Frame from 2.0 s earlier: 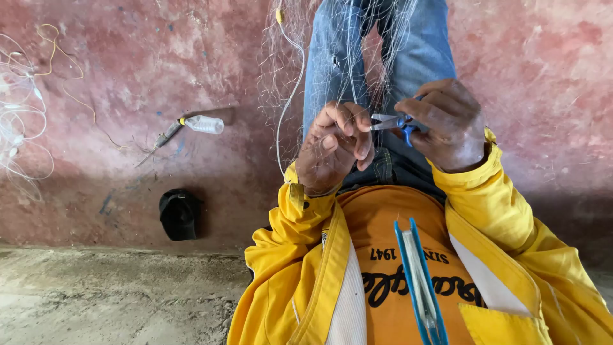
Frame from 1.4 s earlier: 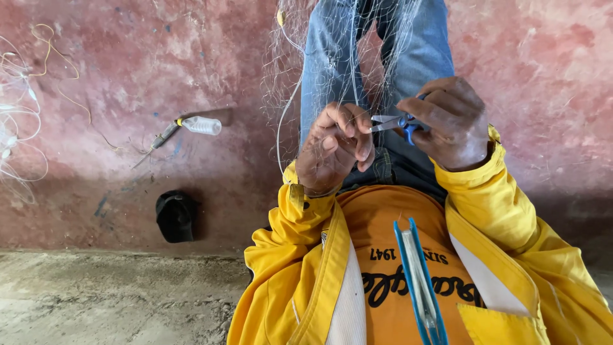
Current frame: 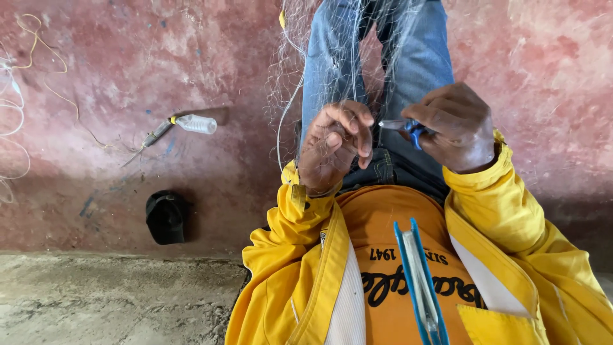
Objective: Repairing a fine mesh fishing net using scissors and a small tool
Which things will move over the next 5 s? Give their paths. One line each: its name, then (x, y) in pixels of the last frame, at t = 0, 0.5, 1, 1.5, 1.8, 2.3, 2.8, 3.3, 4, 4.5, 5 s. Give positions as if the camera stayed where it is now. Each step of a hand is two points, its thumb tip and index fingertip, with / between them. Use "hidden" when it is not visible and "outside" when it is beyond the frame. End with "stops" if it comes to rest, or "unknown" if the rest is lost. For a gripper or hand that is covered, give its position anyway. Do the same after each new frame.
blue-handled scissors: (407, 127) (452, 134) (415, 173) (479, 83) (499, 90) (490, 116) (496, 118) (425, 158) (432, 138) (428, 134) (435, 141)
fine mesh fishing net with yellow floats: (335, 59) (332, 63) (329, 65) (409, 53) (405, 52) (403, 49) (405, 50) (380, 55) (392, 53) (383, 55) (385, 55)
left hand: (338, 137)/(352, 131) (324, 157)/(328, 163) (309, 162)/(315, 169) (379, 164)/(385, 165) (355, 148)/(351, 151) (345, 155)/(341, 156) (358, 164)/(352, 164) (355, 174)/(353, 173) (382, 189)/(381, 188) (382, 178)/(377, 180) (372, 173)/(367, 175)
right hand: (403, 120)/(408, 115) (417, 159)/(426, 132) (395, 204)/(389, 180) (421, 126)/(463, 84) (437, 117)/(472, 96) (434, 134)/(489, 105) (441, 123)/(489, 145) (423, 141)/(427, 136) (427, 117)/(435, 110) (427, 110)/(432, 105) (427, 132)/(435, 114)

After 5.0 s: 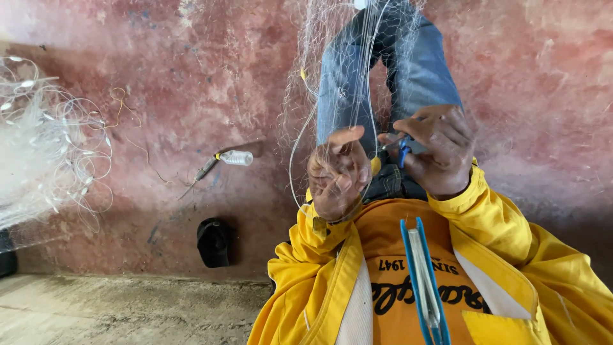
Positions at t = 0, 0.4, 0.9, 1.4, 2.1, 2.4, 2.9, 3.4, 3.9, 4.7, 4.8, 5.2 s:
blue-handled scissors: (402, 147) (438, 133) (417, 131) (430, 145) (404, 154) (406, 153) (409, 149) (407, 148) (409, 148) stops
fine mesh fishing net with yellow floats: (345, 81) (349, 81) (350, 83) (355, 82) (361, 79) (364, 78) (363, 79) (359, 81) stops
left hand: (348, 178)/(345, 181) (363, 173)/(363, 171) (358, 165)/(346, 173) (357, 167)/(343, 179) (367, 179)/(360, 188) (367, 180)/(355, 188) (371, 184)/(358, 192) (372, 185)/(358, 192) (376, 184)/(360, 191) (376, 184)/(360, 191) (376, 183)/(358, 193) (375, 182)/(365, 189)
right hand: (394, 139)/(398, 123) (385, 140)/(415, 122) (385, 125)/(401, 113) (388, 140)/(407, 117) (410, 163)/(397, 131) (410, 166)/(400, 131) (410, 160)/(401, 131) (394, 136)/(404, 127) (398, 141)/(405, 126) (395, 132)/(408, 127) (393, 130)/(406, 127) (398, 124)/(409, 123)

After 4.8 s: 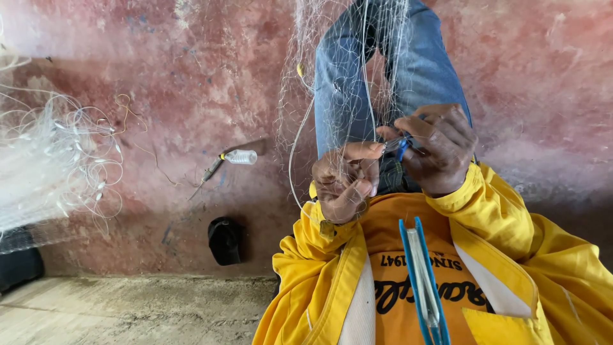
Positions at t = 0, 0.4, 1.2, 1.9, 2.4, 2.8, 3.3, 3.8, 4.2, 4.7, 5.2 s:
blue-handled scissors: (401, 144) (403, 142) (513, 132) (426, 78) (428, 106) (418, 124) (499, 137) (525, 158) (515, 153) (483, 146) (453, 151)
fine mesh fishing net with yellow floats: (345, 81) (345, 83) (333, 78) (332, 72) (326, 72) (327, 66) (333, 58) (353, 39) (349, 49) (333, 61) (330, 60)
left hand: (368, 182)/(351, 192) (366, 182)/(358, 188) (325, 164)/(324, 171) (320, 163)/(320, 168) (305, 148)/(305, 152) (307, 146)/(306, 127) (316, 114)/(345, 89) (329, 107)/(340, 97) (316, 126)/(318, 124) (300, 140)/(309, 130) (314, 133)/(311, 133)
right hand: (384, 126)/(396, 123) (388, 120)/(399, 119) (452, 161)/(471, 120) (377, 112)/(402, 68) (376, 129)/(396, 109) (368, 136)/(383, 122) (426, 143)/(448, 129) (452, 164)/(476, 151) (449, 162)/(472, 156) (428, 155)/(452, 143) (415, 166)/(427, 155)

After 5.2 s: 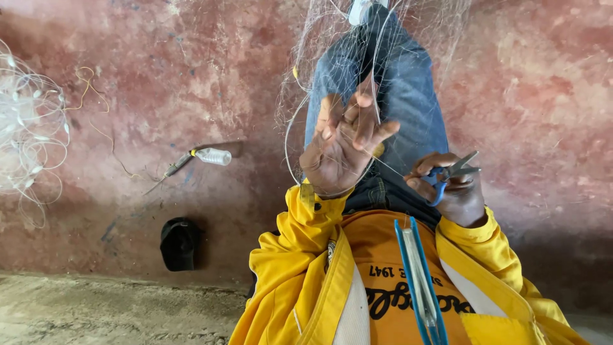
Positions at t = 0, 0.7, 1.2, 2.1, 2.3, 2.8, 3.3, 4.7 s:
blue-handled scissors: (447, 173) (542, 142) (427, 145) (429, 153) (430, 150) (432, 148) (434, 144) (428, 135)
fine mesh fishing net with yellow floats: (354, 69) (345, 69) (347, 76) (352, 74) (352, 73) (358, 73) (356, 74) (372, 70)
left hand: (335, 134)/(329, 134) (372, 118)/(339, 132) (374, 141)/(340, 147) (383, 149)/(345, 156) (382, 147)/(346, 154) (386, 149)/(353, 151) (388, 150)/(351, 149) (425, 170)/(392, 160)
right hand: (410, 183)/(424, 174) (484, 167)/(502, 130) (417, 166)/(415, 131) (431, 158)/(422, 147) (441, 148)/(417, 138) (426, 163)/(419, 138) (446, 143)/(427, 134) (415, 109)/(433, 106)

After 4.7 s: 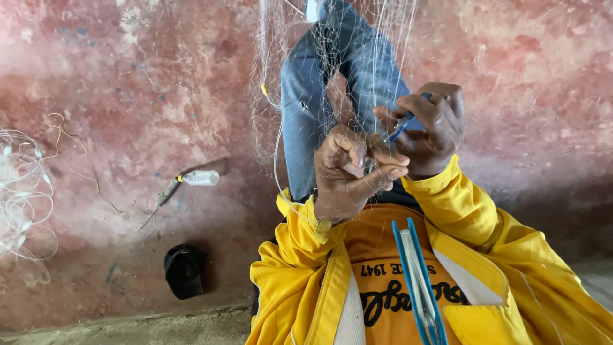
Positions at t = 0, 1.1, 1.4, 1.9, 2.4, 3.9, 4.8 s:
blue-handled scissors: (397, 130) (398, 128) (398, 127) (417, 122) (503, 132) (406, 132) (406, 138)
fine mesh fishing net with yellow floats: (328, 77) (331, 75) (331, 75) (330, 69) (321, 63) (188, 53) (224, 31)
left hand: (399, 170)/(365, 166) (405, 170)/(369, 167) (403, 170)/(370, 166) (391, 156)/(358, 142) (313, 158)/(329, 98) (128, 171)/(147, 117) (167, 144)/(229, 109)
right hand: (380, 106)/(397, 101) (381, 103)/(397, 100) (384, 103)/(399, 100) (390, 104)/(411, 91) (443, 141)/(466, 123) (399, 161)/(404, 160) (407, 149)/(411, 137)

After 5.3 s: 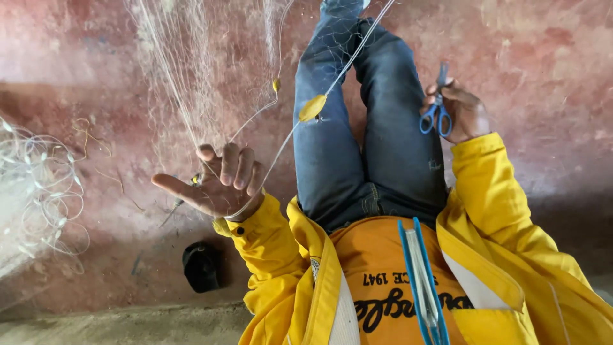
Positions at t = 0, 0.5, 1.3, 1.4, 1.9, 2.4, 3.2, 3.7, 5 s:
blue-handled scissors: (439, 100) (432, 129) (423, 170) (425, 170) hidden hidden hidden (443, 234) hidden
fine mesh fishing net with yellow floats: (211, 86) (215, 113) (205, 119) (204, 122) (205, 121) (207, 125) (224, 110) (259, 96) (331, 116)
blue netting needle: (422, 283) (422, 283) (422, 283) (422, 283) (422, 283) (422, 283) (422, 283) outside (377, 191)
left hand: (157, 179)/(206, 150) (165, 183)/(216, 155) (161, 195)/(203, 167) (160, 197)/(203, 168) (160, 196)/(201, 169) (167, 192)/(209, 177) (187, 183)/(223, 163) (254, 185)/(259, 169) (313, 189)/(303, 152)
right hand: (443, 91)/(443, 82) (379, 147)/(369, 134) (423, 177)/(429, 166) (429, 177)/(430, 163) (428, 171)/(429, 159) (426, 155)/(432, 153) (398, 187)/(411, 161) outside (383, 200)/(375, 197)

